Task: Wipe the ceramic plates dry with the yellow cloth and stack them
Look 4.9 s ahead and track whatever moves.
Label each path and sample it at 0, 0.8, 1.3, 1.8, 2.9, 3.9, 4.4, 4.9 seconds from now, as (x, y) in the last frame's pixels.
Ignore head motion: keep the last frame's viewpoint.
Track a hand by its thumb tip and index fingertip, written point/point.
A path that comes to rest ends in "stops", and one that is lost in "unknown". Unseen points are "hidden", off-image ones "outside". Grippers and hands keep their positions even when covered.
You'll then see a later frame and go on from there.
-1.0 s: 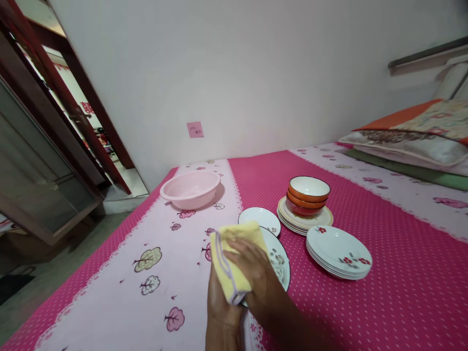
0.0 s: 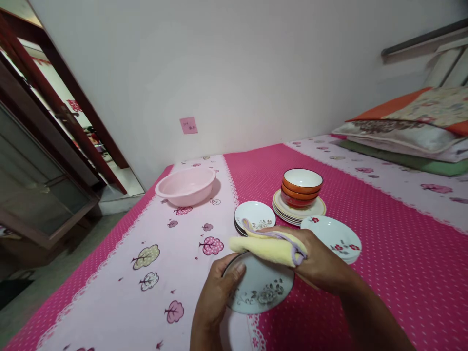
yellow cloth: (268, 249) (241, 270) (267, 260) (245, 274) (274, 275) (218, 258) (228, 246) (231, 247)
black-rimmed white plate with grey flowers: (257, 280) (211, 243) (224, 268) (215, 242) (231, 272) (201, 247) (233, 268) (208, 251)
left hand: (245, 263)/(245, 254) (197, 250)/(194, 248) (200, 245)/(196, 239) (195, 249)/(190, 243) (198, 244)/(203, 243) (188, 246)/(211, 234) (211, 250)/(227, 236) (174, 257)/(196, 234)
right hand: (269, 260)/(253, 235) (235, 246)/(236, 241) (247, 249)/(241, 239) (236, 252)/(234, 245) (251, 263)/(242, 244) (230, 276)/(212, 250) (239, 268)/(215, 239) (243, 268)/(220, 242)

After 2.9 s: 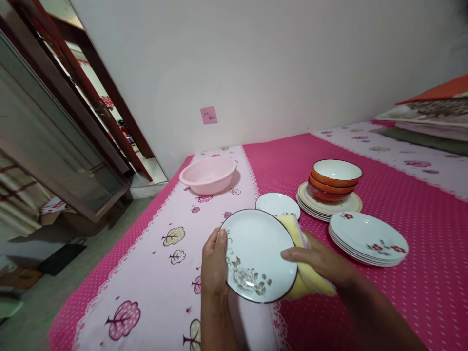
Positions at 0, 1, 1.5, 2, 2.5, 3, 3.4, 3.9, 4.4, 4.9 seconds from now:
yellow cloth: (303, 263) (243, 241) (256, 230) (256, 232) (248, 241) (267, 219) (243, 246) (228, 260) (262, 231) (284, 242)
black-rimmed white plate with grey flowers: (257, 255) (226, 230) (258, 252) (232, 234) (238, 237) (243, 239) (230, 241) (218, 242) (240, 226) (253, 222)
left hand: (225, 227)/(228, 227) (214, 227)/(235, 219) (237, 233)/(252, 222) (201, 236)/(220, 218) unknown
right hand: (279, 248)/(267, 231) (255, 259)/(237, 234) (266, 252)/(243, 222) (268, 253)/(246, 226) (260, 263)/(234, 233) (268, 236)/(261, 211) (252, 270)/(226, 244) (249, 285)/(221, 268) (265, 240)/(260, 223) (271, 224)/(270, 217)

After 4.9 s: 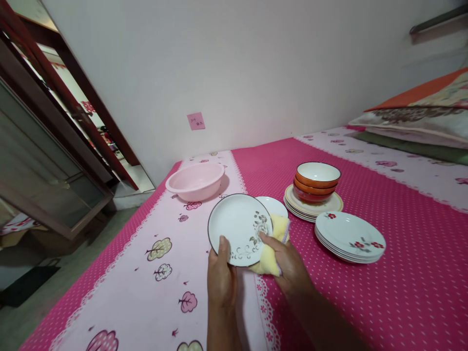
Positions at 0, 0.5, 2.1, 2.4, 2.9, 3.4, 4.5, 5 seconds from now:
yellow cloth: (272, 248) (277, 223) (294, 206) (271, 230) (270, 241) (239, 284) (241, 273) (246, 285)
black-rimmed white plate with grey flowers: (240, 229) (229, 238) (259, 265) (279, 283) (236, 251) (214, 243) (228, 231) (192, 237)
left hand: (221, 234)/(222, 226) (202, 240)/(212, 229) (238, 243)/(243, 242) (256, 251)/(260, 251) (213, 240)/(218, 239) (193, 245)/(195, 246) (216, 242)/(214, 246) (193, 255)/(192, 257)
right hand: (257, 231)/(257, 222) (275, 217)/(270, 212) (293, 219)/(280, 212) (281, 238)/(262, 231) (259, 232)/(252, 230) (235, 251)/(229, 245) (236, 247)/(235, 241) unknown

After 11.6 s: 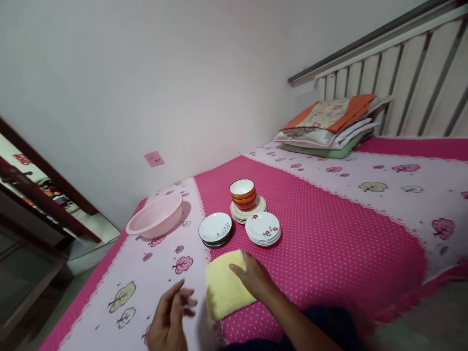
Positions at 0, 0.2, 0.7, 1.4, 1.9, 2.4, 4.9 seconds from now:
stack of white plates with red flowers: (263, 228) (263, 228) (263, 229) (258, 231) (216, 224) stops
left hand: (178, 295)/(180, 285) (221, 236)/(223, 237) (252, 226)/(250, 227) (246, 228)/(247, 238) (208, 222)/(207, 224) (208, 224)/(203, 223) (206, 241)/(216, 245)
right hand: (230, 268)/(235, 259) (256, 246)/(257, 247) (277, 223)/(276, 230) (271, 225)/(271, 226) (223, 216)/(227, 223) (222, 222)/(225, 225) (273, 226)/(271, 232)

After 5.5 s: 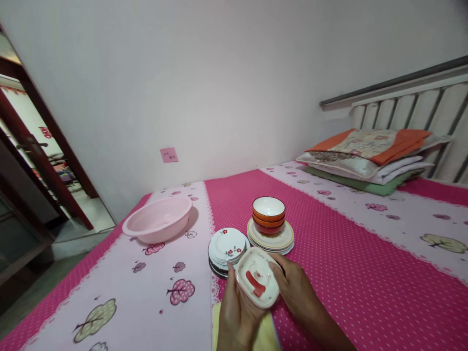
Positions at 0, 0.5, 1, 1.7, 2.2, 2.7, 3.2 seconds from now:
stack of small square cartoon dishes: (257, 277) (265, 276) (267, 269) (262, 277) (263, 277) (236, 247) (231, 239)
left hand: (236, 261)/(252, 255) (246, 262)/(257, 251) (243, 262)/(254, 252) (243, 265)/(255, 254) (242, 268)/(250, 254) (241, 277)/(255, 269) (245, 277)/(253, 271)
right hand: (268, 260)/(259, 256) (278, 253)/(273, 258) (282, 248)/(281, 252) (271, 257)/(268, 256) (271, 263)/(276, 275) (240, 233)/(246, 241) (232, 229)/(235, 230)

